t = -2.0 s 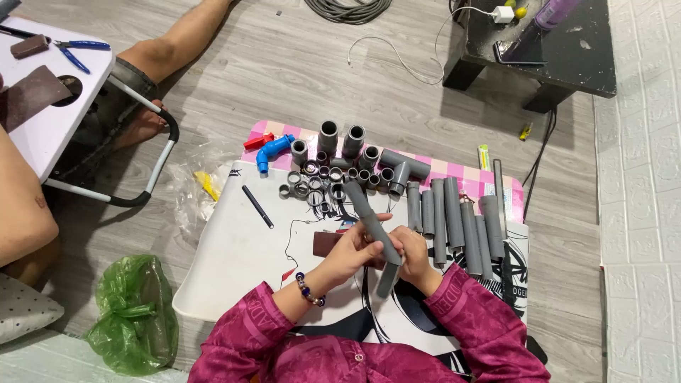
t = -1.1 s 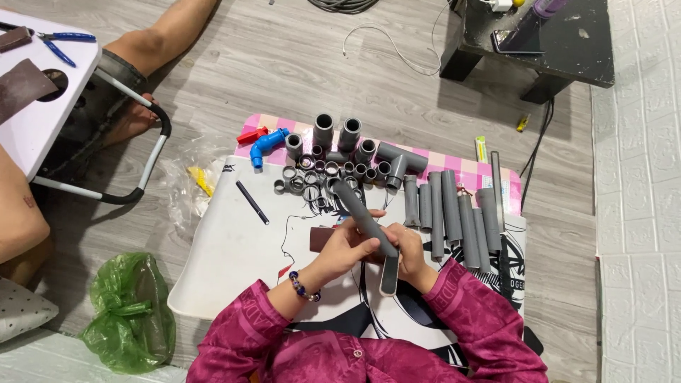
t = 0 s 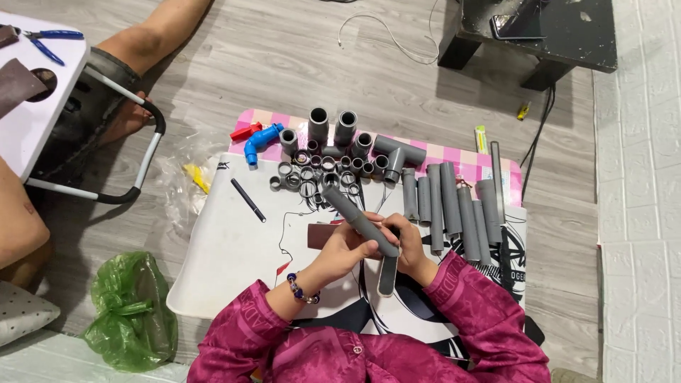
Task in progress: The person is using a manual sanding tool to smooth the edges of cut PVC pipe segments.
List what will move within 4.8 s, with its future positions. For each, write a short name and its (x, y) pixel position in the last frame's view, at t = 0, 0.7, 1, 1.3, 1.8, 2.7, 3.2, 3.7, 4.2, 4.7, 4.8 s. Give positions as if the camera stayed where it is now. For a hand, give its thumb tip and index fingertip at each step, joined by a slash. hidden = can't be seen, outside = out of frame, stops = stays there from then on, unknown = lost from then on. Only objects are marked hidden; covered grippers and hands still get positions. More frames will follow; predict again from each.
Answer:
gray PVC pipe segment with pointed end: (361, 221) (359, 223) (361, 228) (367, 229) (360, 222) (351, 212) (355, 215) (357, 221) stops
long flat black sanding file: (389, 261) (389, 258) (386, 264) (388, 260) (390, 257) (457, 200) (437, 236) (384, 256) (380, 250) stops
left hand: (381, 243)/(385, 217) (384, 245)/(388, 221) (387, 246)/(390, 225) (384, 246)/(388, 226) (381, 243)/(386, 220) (368, 229)/(372, 209) (372, 229)/(377, 210) (375, 236)/(380, 215) stops
right hand: (399, 257)/(383, 222) (392, 246)/(385, 216) (390, 254)/(380, 219) (397, 254)/(379, 221) (391, 248)/(383, 216) (461, 212)/(436, 212) (446, 228)/(435, 231) (402, 261)/(401, 256) (409, 250)/(410, 237) (406, 252)/(395, 239) (404, 253)/(395, 239)

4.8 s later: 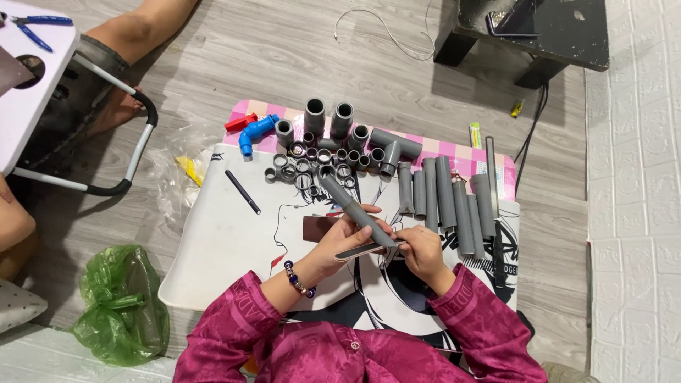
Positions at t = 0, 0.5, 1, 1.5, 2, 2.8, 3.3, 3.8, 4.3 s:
gray PVC pipe segment with pointed end: (356, 212) (359, 217) (363, 217) (364, 220) (363, 223) (360, 235) (339, 218) (402, 286) (418, 260)
long flat black sanding file: (376, 247) (383, 249) (382, 257) (377, 267) (373, 274) (381, 282) (440, 226) (442, 154) (445, 148)
left hand: (371, 226)/(378, 208) (377, 231)/(382, 219) (378, 232)/(384, 222) (382, 235)/(385, 223) (382, 239)/(385, 228) (384, 245)/(385, 230) (365, 223)/(364, 208) (423, 302)/(431, 289) (442, 280)/(444, 264)
right hand: (401, 248)/(391, 234) (400, 250)/(391, 240) (396, 245)/(387, 230) (392, 244)/(387, 228) (392, 248)/(385, 225) (402, 249)/(389, 226) (435, 227)/(410, 219) (413, 197)/(392, 196) (418, 188)/(400, 190)

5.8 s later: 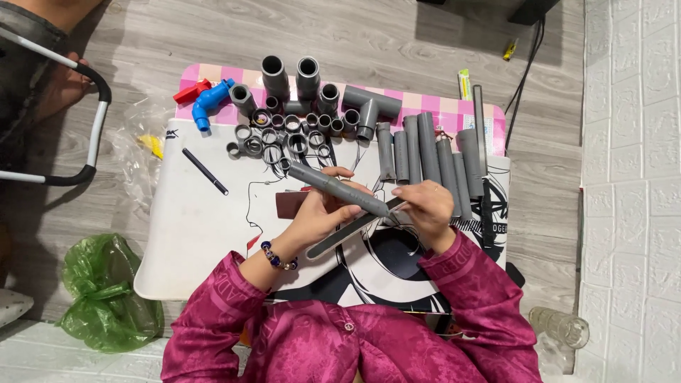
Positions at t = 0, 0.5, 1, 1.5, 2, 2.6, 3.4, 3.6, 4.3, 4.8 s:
long flat black sanding file: (359, 224) (357, 254) (375, 245) (363, 253) (364, 239) (376, 224) (383, 216) (385, 228) (390, 212) (379, 226)
left hand: (358, 206)/(349, 175) (367, 215)/(355, 193) (365, 213)/(352, 192) (363, 213)/(349, 192) (360, 208)/(345, 187) (353, 204)/(339, 183) (353, 205)/(340, 179) (357, 208)/(345, 180) (359, 211)/(349, 185) (361, 211)/(350, 185)
right hand: (395, 206)/(391, 192) (395, 219)/(386, 206) (408, 208)/(405, 190) (397, 210)/(392, 200) (398, 210)/(396, 198) (417, 194)/(410, 184) (417, 185)/(413, 177) (415, 191)/(407, 178) (420, 185)/(418, 166) (409, 192)/(408, 172)

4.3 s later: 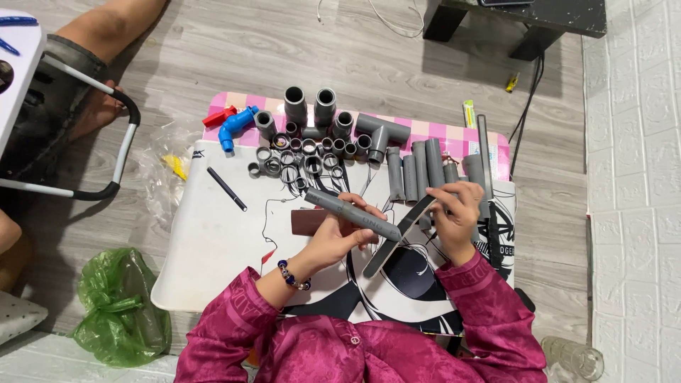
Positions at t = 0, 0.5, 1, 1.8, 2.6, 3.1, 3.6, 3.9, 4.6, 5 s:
long flat black sanding file: (399, 232) (389, 245) (391, 237) (383, 245) (382, 249) (375, 251) (375, 243) stops
right hand: (428, 207)/(425, 189) (418, 213)/(416, 195) (422, 209)/(422, 193) (408, 219)/(408, 202) (405, 219)/(405, 199) (402, 220)/(402, 203) (413, 224)/(410, 208) stops

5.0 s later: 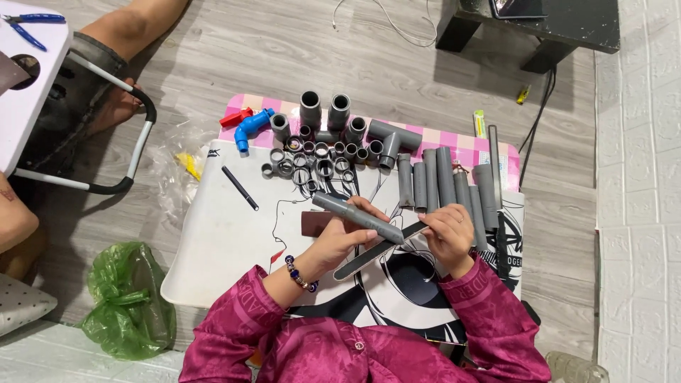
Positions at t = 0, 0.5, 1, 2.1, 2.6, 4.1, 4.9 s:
long flat black sanding file: (381, 250) (415, 216) (391, 264) (408, 246) (388, 260) (392, 237) (399, 245)
left hand: (374, 232)/(366, 211) (371, 224)/(368, 182) (372, 221)/(368, 181) (378, 231)/(374, 192) (378, 231)/(375, 195) (368, 220)/(362, 187) (371, 223)/(365, 189)
right hand: (421, 231)/(418, 217) (430, 218)/(425, 209) (423, 222)/(417, 225) (434, 211)/(436, 208) (419, 217)/(418, 217) (425, 209)/(422, 212) (418, 220)/(420, 211)

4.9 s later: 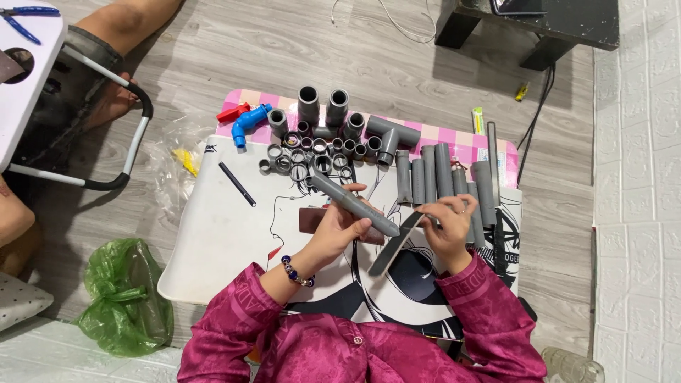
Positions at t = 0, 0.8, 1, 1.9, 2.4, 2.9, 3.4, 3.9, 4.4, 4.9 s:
long flat black sanding file: (397, 242) (400, 243) (401, 252) (389, 181) (404, 182) (415, 205) (361, 222) (375, 220) (384, 252) (418, 232)
left hand: (369, 220)/(363, 186) (374, 226)/(367, 191) (374, 227)/(368, 191) (360, 210)/(359, 183) (362, 211)/(360, 186) (360, 211)/(358, 186) (362, 208)/(360, 185) (354, 205)/(353, 181) (368, 220)/(364, 190) (362, 214)/(352, 180)
right hand: (416, 216)/(418, 208) (419, 212)/(420, 203) (419, 214)/(420, 204) (416, 213)/(414, 222) (426, 217)/(426, 234) (419, 242)/(417, 258) (384, 243)/(382, 255) (397, 230)/(390, 233) (407, 222)/(398, 218) (437, 212)/(427, 211)

